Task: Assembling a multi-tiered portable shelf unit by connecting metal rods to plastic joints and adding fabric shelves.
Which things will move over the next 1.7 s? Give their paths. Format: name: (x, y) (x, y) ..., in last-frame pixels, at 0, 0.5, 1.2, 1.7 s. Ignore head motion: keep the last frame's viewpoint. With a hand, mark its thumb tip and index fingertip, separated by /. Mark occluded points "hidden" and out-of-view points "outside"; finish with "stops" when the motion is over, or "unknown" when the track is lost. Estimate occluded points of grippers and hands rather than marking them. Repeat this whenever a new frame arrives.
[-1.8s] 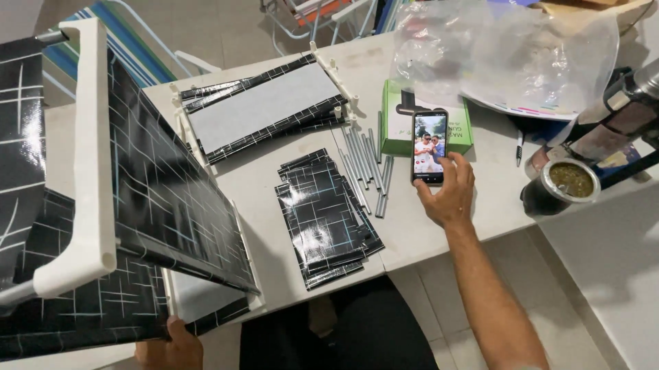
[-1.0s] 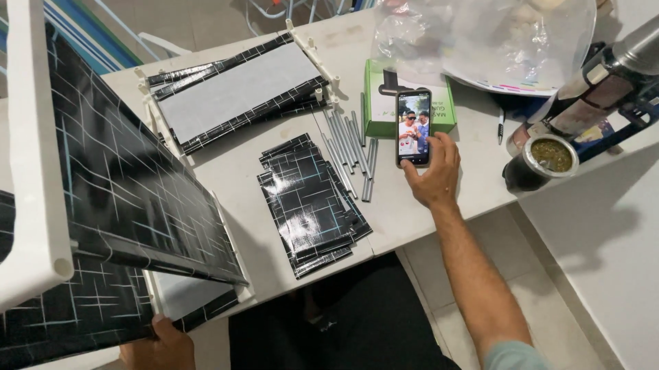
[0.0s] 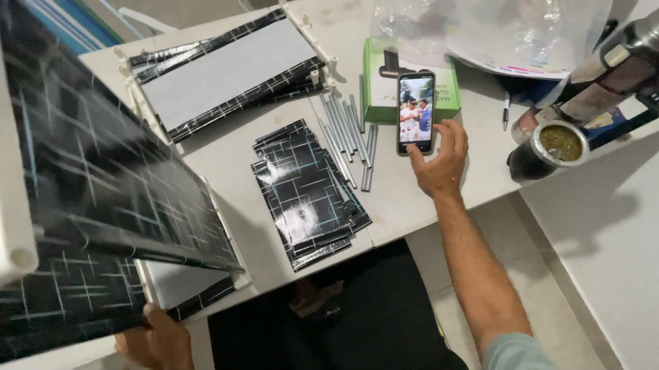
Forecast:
partly assembled shelf frame: (67, 288) outside outside outside
black and gray fabric shelf with white ends: (111, 164) (173, 174) (108, 181) (132, 175)
left hand: (146, 307)/(141, 329) outside/(57, 369) (185, 309)/(184, 318) (192, 312)/(191, 318)
right hand: (411, 147)/(434, 129) outside/(246, 335) (204, 312)/(201, 288) (190, 322)/(215, 302)

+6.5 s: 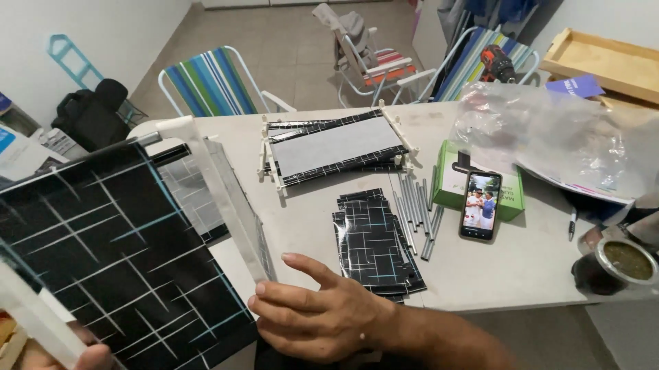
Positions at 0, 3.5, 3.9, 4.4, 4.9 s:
partly assembled shelf frame: (124, 247) (89, 268) (105, 261) (126, 248) (129, 238)
black and gray fabric shelf with white ends: (239, 206) (235, 221) (235, 209) (253, 191) (320, 153)
black patterned fabric side panel: (118, 257) (111, 265) (112, 260) (124, 248) (38, 283)
left hand: (82, 329)/(70, 346) outside/(226, 351) (237, 363)/(241, 355) (228, 364)/(231, 362) (208, 369)/(204, 362)
right hand: (270, 332)/(263, 331) (238, 349)/(248, 346) (247, 353)/(249, 339) (258, 342)/(259, 343) (347, 184)/(375, 153)

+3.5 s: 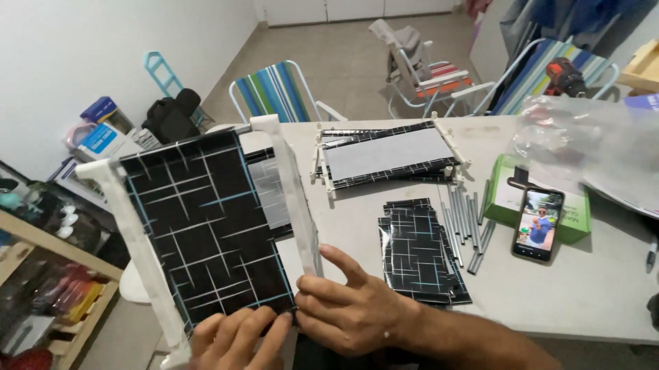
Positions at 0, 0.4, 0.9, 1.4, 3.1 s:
partly assembled shelf frame: (191, 231) (203, 226) (213, 221) (212, 216) (281, 235)
black and gray fabric shelf with white ends: (302, 206) (303, 195) (321, 179) (374, 156) (387, 132)
black patterned fabric side panel: (206, 231) (208, 226) (212, 221) (148, 243) (360, 293)
left hand: (276, 331)/(286, 319) (296, 328)/(298, 324) (285, 332)/(288, 330) (266, 337)/(262, 330) outside
right hand: (299, 314)/(305, 316) (308, 317)/(307, 309) (318, 308)/(317, 312) (399, 186)/(428, 158) (379, 290)/(381, 294)

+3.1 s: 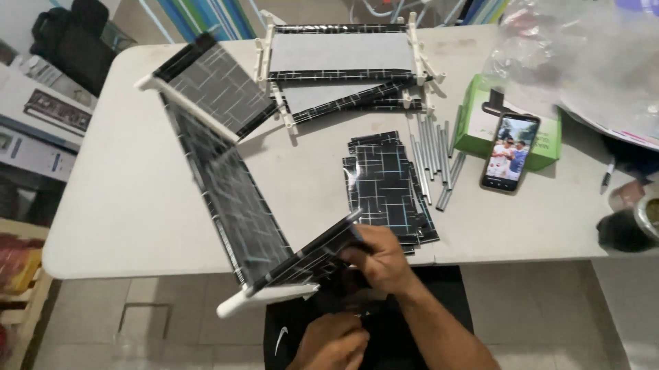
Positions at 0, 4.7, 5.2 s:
partly assembled shelf frame: (221, 195) hidden (235, 218)
black patterned fabric side panel: (319, 257) (388, 201) (388, 201)
right hand: (340, 253)/(343, 255) (415, 274)/(417, 230) (319, 338)/(340, 307)

